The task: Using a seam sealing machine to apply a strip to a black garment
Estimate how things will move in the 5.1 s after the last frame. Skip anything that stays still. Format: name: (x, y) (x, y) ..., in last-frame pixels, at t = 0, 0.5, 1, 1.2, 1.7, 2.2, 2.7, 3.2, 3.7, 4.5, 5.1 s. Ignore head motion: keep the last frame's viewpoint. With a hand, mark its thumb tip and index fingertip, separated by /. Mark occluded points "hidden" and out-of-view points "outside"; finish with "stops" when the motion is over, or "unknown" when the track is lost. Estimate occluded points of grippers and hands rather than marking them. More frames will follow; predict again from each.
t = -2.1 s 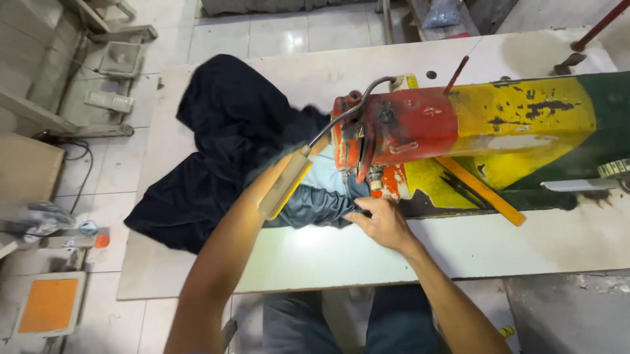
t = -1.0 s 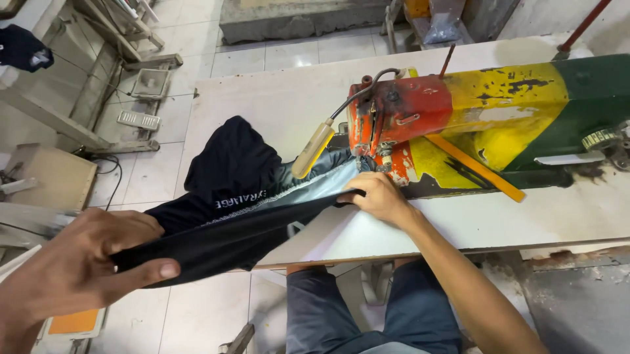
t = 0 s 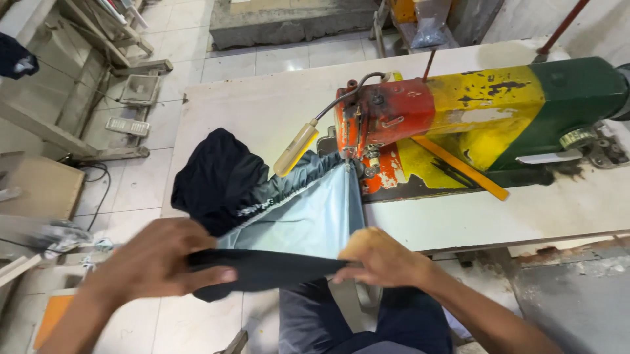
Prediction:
black shorts with pale blue lining: (261, 206) (260, 221) (261, 220) (259, 219) (256, 210) (260, 188) (262, 183) (265, 160) (263, 143) (266, 168) (263, 188)
left hand: (232, 274)/(192, 271) (302, 228)/(298, 226) (315, 221)/(310, 221) (318, 223)/(315, 226) (329, 157)/(324, 159) (340, 125)/(320, 107) (344, 111)/(322, 104) (341, 95)/(324, 98) (342, 86)/(324, 92) (301, 221)/(283, 220) (251, 252)/(218, 242)
right hand: (331, 277)/(358, 262) (346, 266)/(372, 266) (342, 260)/(368, 269) (344, 260)/(367, 268) (339, 260)/(373, 254) (335, 261)/(370, 258) (348, 251)/(370, 257) (345, 217)/(372, 221) (347, 191)/(356, 201) (359, 197)/(346, 192) (357, 193)/(345, 192)

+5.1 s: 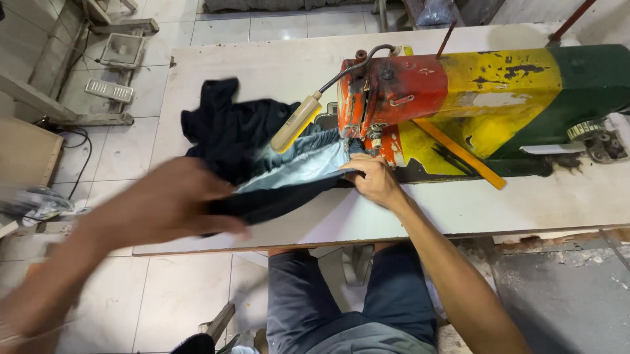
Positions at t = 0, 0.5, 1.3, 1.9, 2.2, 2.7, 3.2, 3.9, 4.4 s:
black shorts with pale blue lining: (256, 162) (214, 201) (260, 189) (268, 190) (265, 186) (266, 169) (266, 166) (268, 129) (264, 126)
left hand: (241, 229)/(206, 217) (157, 300)/(98, 293) (327, 204)/(316, 199) (330, 195)/(325, 196) (336, 144)/(331, 144) (351, 98)/(336, 88) (355, 80)/(332, 73) (347, 58)/(320, 54) (336, 63)/(316, 63)
right hand: (353, 174)/(340, 172) (263, 206)/(268, 196) (332, 259)/(366, 255) (333, 249)/(366, 254) (332, 251)/(367, 253) (336, 250)/(370, 251) (341, 242)/(375, 243) (340, 189)/(367, 196) (348, 165)/(357, 178)

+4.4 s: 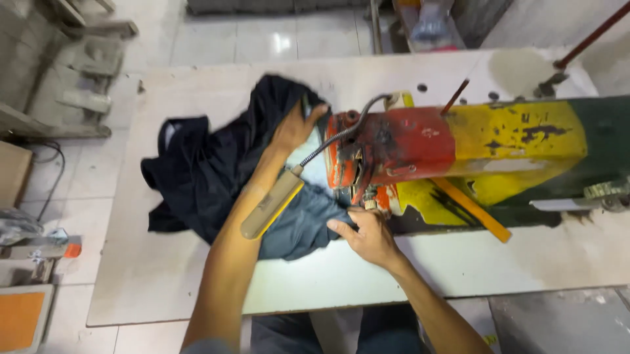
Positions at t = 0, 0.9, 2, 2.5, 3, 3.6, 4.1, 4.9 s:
black shorts with pale blue lining: (241, 172) (234, 250) (232, 284) (236, 244) (237, 238) (243, 243) (242, 223) (257, 186)
left hand: (323, 99)/(302, 94) (205, 299)/(155, 310) (169, 346)/(112, 345) (283, 228)/(279, 211) (299, 241)/(294, 227) (341, 231)/(334, 229) (335, 152)/(324, 129) (320, 135)/(331, 109)
right hand: (337, 219)/(347, 233) (335, 232)/(333, 235) (311, 323)/(344, 307) (335, 307)/(356, 304) (337, 298)/(365, 302) (340, 298)/(359, 304) (339, 292)/(352, 299) (336, 299)/(374, 298)

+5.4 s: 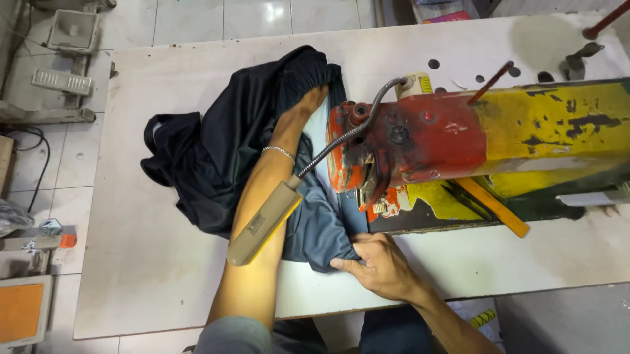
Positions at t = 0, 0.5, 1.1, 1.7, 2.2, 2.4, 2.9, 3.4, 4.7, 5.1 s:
black shorts with pale blue lining: (251, 152) (236, 160) (233, 250) (234, 245) (228, 247) (229, 245) (218, 247) (226, 259) (180, 309) outside
left hand: (304, 101)/(324, 95) (317, 109)/(314, 103) (336, 290)/(307, 260) (321, 271)/(297, 244) (317, 258)/(291, 232) (315, 257)/(287, 231) (312, 278)/(287, 266) (274, 251)/(253, 244) outside outside
right hand: (332, 262)/(370, 265) (337, 232)/(356, 246) (354, 230)/(339, 233) (352, 230)/(338, 236) (353, 230)/(337, 236) (354, 229)/(337, 232) (360, 241)/(340, 231) (356, 237)/(336, 233) (330, 252)/(328, 246) (278, 275)/(277, 266)

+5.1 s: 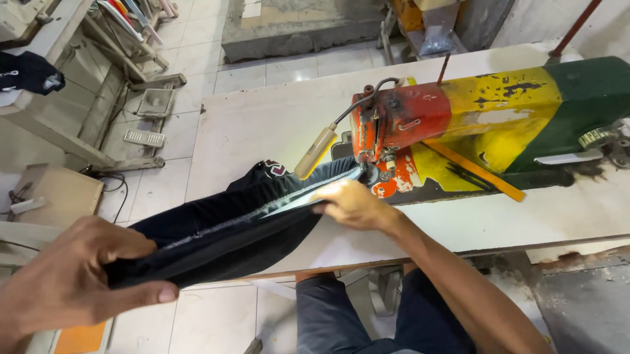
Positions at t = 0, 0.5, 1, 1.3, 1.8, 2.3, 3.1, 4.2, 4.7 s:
black shorts with pale blue lining: (236, 224) (233, 232) (255, 230) (263, 232) (301, 231) (284, 225) (280, 225) (288, 221) (286, 222)
left hand: (177, 289)/(112, 284) (182, 285)/(122, 286) (208, 298)/(155, 295) (215, 292)/(173, 290) (291, 252)/(242, 240) (329, 216)/(313, 203) (304, 209)/(307, 209) (369, 220)/(365, 207) (361, 214)/(363, 208)
right hand: (319, 204)/(318, 200) (298, 233)/(304, 218) (325, 248)/(338, 238) (337, 248)/(346, 240) (364, 264)/(387, 261) (363, 260)/(394, 258) (364, 245)/(389, 249) stops

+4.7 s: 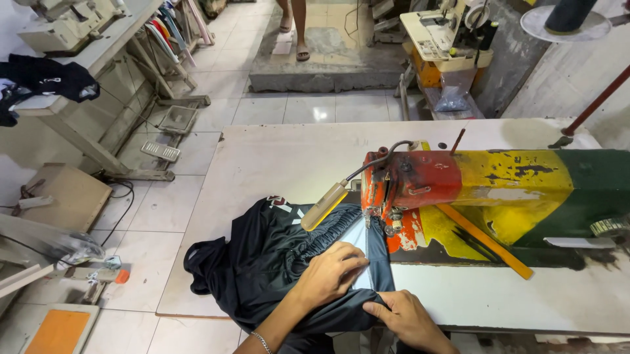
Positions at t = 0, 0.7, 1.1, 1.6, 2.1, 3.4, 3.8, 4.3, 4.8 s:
right hand: (364, 302)/(389, 312) (364, 301)/(392, 306) (362, 298)/(388, 306) (361, 296)/(387, 305) (359, 295)/(388, 302) (358, 290)/(384, 298) (356, 292)/(377, 300) (358, 293)/(380, 301) (356, 291)/(382, 296)

